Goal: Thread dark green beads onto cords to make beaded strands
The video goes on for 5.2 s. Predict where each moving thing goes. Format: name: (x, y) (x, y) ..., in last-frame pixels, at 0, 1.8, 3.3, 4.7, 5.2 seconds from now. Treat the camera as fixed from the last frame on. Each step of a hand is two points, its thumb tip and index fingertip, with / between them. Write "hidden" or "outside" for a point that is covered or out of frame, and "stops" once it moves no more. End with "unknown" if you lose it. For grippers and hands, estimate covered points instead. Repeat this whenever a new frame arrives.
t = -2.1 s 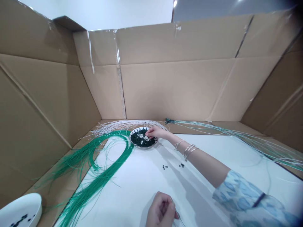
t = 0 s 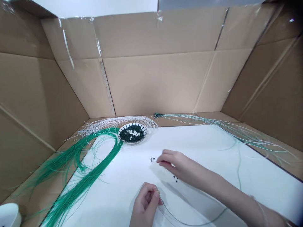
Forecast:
green and white cord pair: (226, 209) hidden (256, 222) hidden hidden
right hand: (161, 161)/(157, 165) (174, 173)/(178, 177) (165, 197)/(167, 204) unknown

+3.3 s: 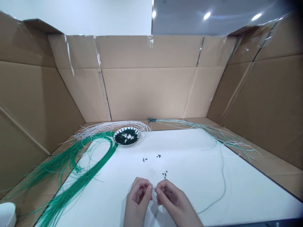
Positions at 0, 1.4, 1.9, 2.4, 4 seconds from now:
green and white cord pair: (219, 199) hidden hidden outside hidden
dark green bead: (165, 177) (167, 175) hidden hidden (145, 190)
left hand: (152, 185)/(151, 191) (165, 174)/(168, 178) (163, 176)/(168, 181) (159, 178)/(165, 179) (146, 183)/(141, 183)

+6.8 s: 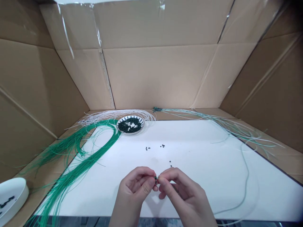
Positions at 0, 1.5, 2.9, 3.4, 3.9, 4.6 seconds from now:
green and white cord pair: (241, 203) (249, 209) hidden (238, 203) (238, 202) (251, 212)
dark green bead: (156, 178) hidden hidden hidden (186, 210) (185, 210)
left hand: (159, 177)/(153, 176) (157, 173)/(152, 175) (155, 177)/(146, 178) (157, 182)/(148, 182) (158, 184)/(150, 185) (159, 179)/(151, 178)
right hand: (160, 177)/(161, 189) (156, 175)/(156, 183) unknown

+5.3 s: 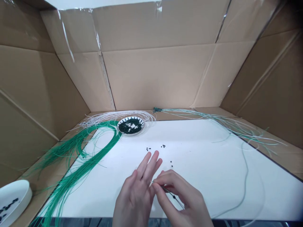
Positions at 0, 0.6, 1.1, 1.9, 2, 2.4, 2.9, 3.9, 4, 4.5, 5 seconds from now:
green and white cord pair: (240, 203) (267, 204) (270, 199) outside outside outside outside outside outside outside (241, 194)
dark green bead: (184, 209) hidden hidden (224, 212) (226, 214) hidden hidden hidden hidden hidden hidden
dark green bead: (174, 197) (175, 185) (193, 190) (218, 196) (219, 198) hidden hidden hidden hidden hidden hidden
dark green bead: (172, 166) (172, 166) (172, 166) (172, 166) (173, 161) (172, 162) hidden hidden hidden hidden (153, 171)
dark green bead: (171, 161) (171, 161) (171, 161) (171, 161) (171, 161) (171, 161) (171, 161) (207, 155) (206, 155) hidden hidden
left hand: (136, 167)/(151, 153) (141, 166)/(132, 148) (146, 171)/(144, 157) (170, 163)/(174, 167) (169, 162)/(174, 167) (168, 163)/(170, 164) (174, 159)/(171, 162) (191, 154)/(187, 151) (190, 153)/(186, 153) (177, 161)/(175, 158) (156, 170)/(153, 166)
right hand: (158, 185)/(156, 194) (159, 172)/(159, 181) (163, 165)/(165, 173) (200, 162)/(200, 168) (200, 162)/(199, 170) (202, 163)/(201, 171) (201, 163)/(201, 173) (221, 167)/(215, 170) (221, 167)/(217, 169) (182, 165)/(179, 170) (157, 175)/(155, 180)

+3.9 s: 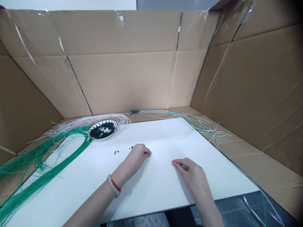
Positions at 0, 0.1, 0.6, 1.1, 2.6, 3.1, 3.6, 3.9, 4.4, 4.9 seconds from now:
green and white cord pair: (246, 201) (245, 200) (211, 181) (149, 186) (116, 185) (122, 187) (131, 188) (141, 193) (168, 191) (180, 187)
dark green bead: hidden hidden hidden (92, 176) (76, 184) (79, 187) (85, 189) (92, 185) (104, 182) (105, 175)
left hand: (153, 154)/(152, 151) (152, 153)/(151, 153) (126, 163)/(128, 160) (95, 175)/(97, 171) (78, 183)/(84, 180) (79, 187)/(88, 185) (83, 189)/(87, 186) (89, 184)/(91, 185) (104, 182)/(103, 184) (105, 174)/(106, 177)
right hand: (175, 163)/(172, 165) (174, 162)/(173, 165) (130, 166)/(130, 171) (98, 179)/(97, 185) unknown

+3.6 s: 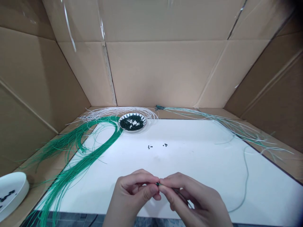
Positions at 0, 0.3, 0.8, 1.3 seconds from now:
green and white cord pair: (243, 202) (254, 210) (274, 213) (278, 209)
dark green bead: (158, 184) (159, 181) (159, 177) (154, 169)
left hand: (162, 185)/(159, 181) (163, 180)/(158, 181) (162, 178)/(160, 180) (155, 168)/(153, 172)
right hand: (159, 185)/(156, 189) (160, 182)/(159, 189) (160, 180)/(159, 186) (165, 178)/(164, 183)

